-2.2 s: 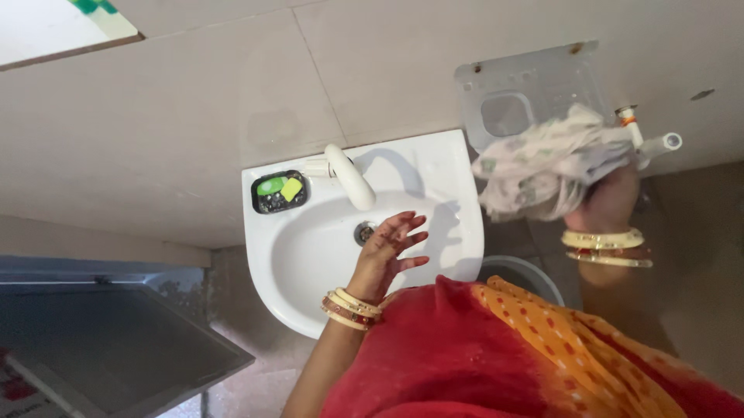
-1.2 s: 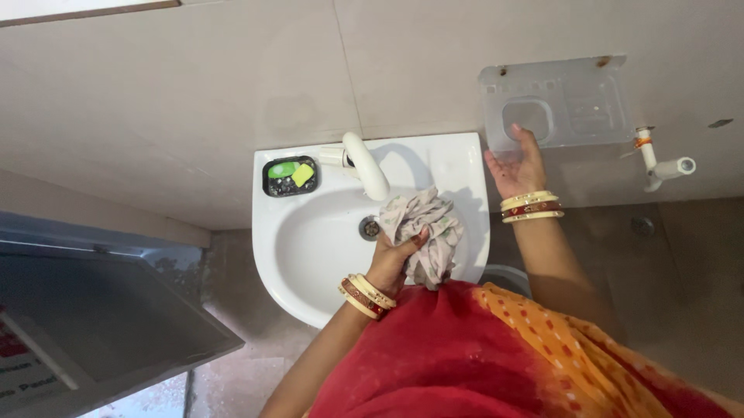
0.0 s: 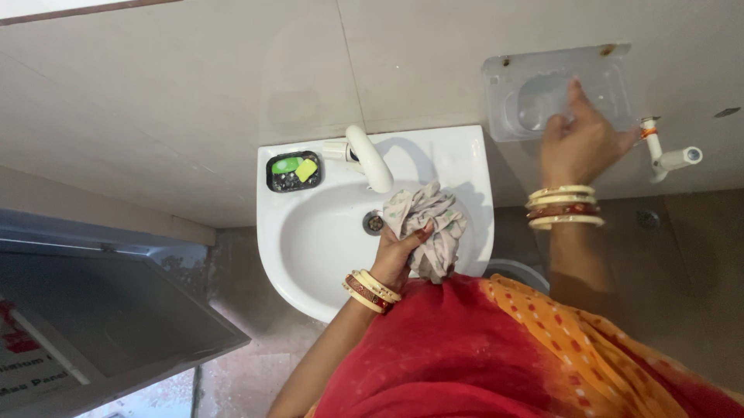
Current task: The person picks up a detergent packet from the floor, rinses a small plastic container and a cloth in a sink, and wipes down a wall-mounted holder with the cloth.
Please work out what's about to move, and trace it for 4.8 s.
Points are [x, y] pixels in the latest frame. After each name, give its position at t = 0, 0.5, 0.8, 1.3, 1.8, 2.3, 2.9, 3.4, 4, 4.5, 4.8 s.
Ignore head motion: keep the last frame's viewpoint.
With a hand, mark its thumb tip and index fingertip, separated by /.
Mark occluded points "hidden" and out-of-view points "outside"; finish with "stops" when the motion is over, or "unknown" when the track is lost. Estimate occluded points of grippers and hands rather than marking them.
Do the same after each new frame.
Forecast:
off-white patterned cloth: [428, 225] [424, 226] [426, 227] [412, 220] [427, 218] [423, 192] [448, 232] [462, 181] [426, 234] [428, 257] [431, 253]
clear plastic cup: [544, 104] [538, 107] [465, 194] [467, 200] [550, 199] [437, 240] [426, 200] [394, 204] [418, 214] [418, 224] [414, 218]
left hand: [429, 230]/[422, 205] [426, 233]/[415, 203] [411, 227]/[411, 202] [372, 204]/[401, 190] [424, 229]/[419, 200] [398, 211]/[401, 179] [413, 220]/[400, 188] [374, 199]/[367, 177] [411, 199]/[394, 171] [420, 212]/[414, 167] [407, 219]/[406, 166]
right hand: [556, 121]/[575, 85] [586, 106]/[593, 84] [513, 163]/[509, 158] [480, 236]/[498, 218] [564, 221]/[540, 178] [469, 260]/[454, 230] [436, 241]/[452, 181] [476, 196]/[487, 159] [416, 249]/[413, 218] [426, 278]/[410, 224] [436, 263]/[415, 208]

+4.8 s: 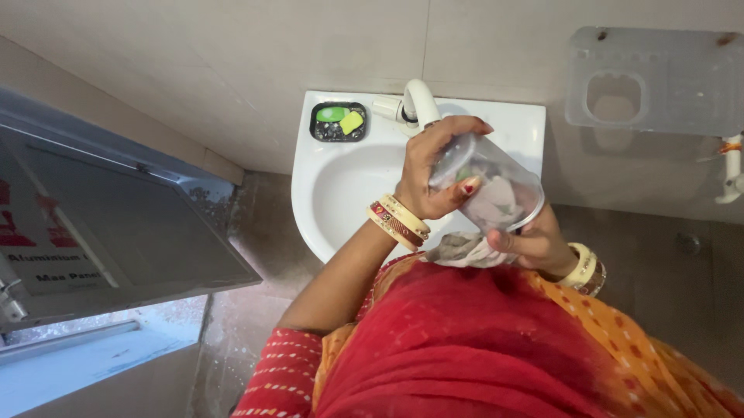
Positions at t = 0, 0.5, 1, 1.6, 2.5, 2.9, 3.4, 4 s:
off-white patterned cloth: [482, 226] [561, 182] [581, 135] [513, 178] [551, 199] outside [644, 52] [690, 87]
clear plastic cup: [488, 183] [503, 177] [497, 188] [495, 162] [492, 120] [495, 85] [486, 99] [485, 99]
left hand: [475, 184]/[480, 129] [474, 211]/[465, 148] [484, 200]/[477, 155] [482, 180]/[485, 157] [467, 152]/[465, 152] [488, 122]/[482, 112] [478, 131]/[471, 119] [477, 134]/[470, 123]
right hand: [487, 237]/[475, 177] [533, 197]/[552, 162] [571, 151]/[604, 111] [486, 188]/[518, 149] [608, 142]/[572, 150] [657, 42]/[697, 21] [652, 74]/[647, 64] [708, 127]/[694, 122]

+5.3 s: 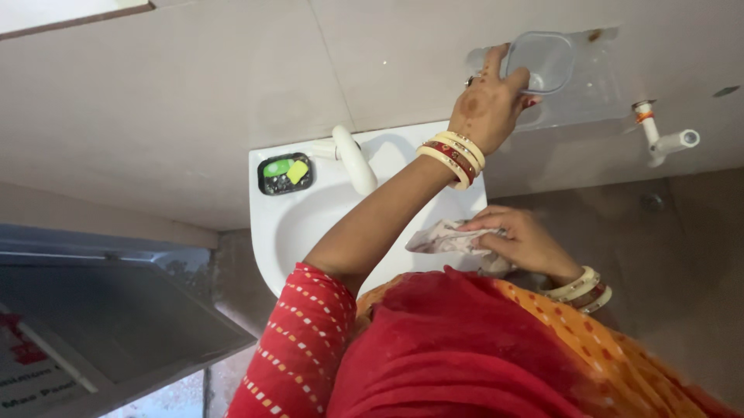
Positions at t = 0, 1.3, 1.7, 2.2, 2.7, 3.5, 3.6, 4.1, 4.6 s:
off-white patterned cloth: [459, 242] [502, 373] outside outside [495, 348] [451, 272] [451, 270] [407, 278] hidden
clear plastic cup: [538, 65] [525, 110] stops
left hand: [536, 95]/[518, 84] [487, 339]/[498, 324] [502, 400]/[507, 384] outside [480, 342]/[471, 295] [438, 273]/[404, 247] [434, 273]/[397, 245] [446, 246]/[391, 229] [654, 360]/[613, 306]
right hand: [477, 241]/[463, 228] [523, 366]/[526, 330] outside/[538, 415] outside outside outside outside outside outside

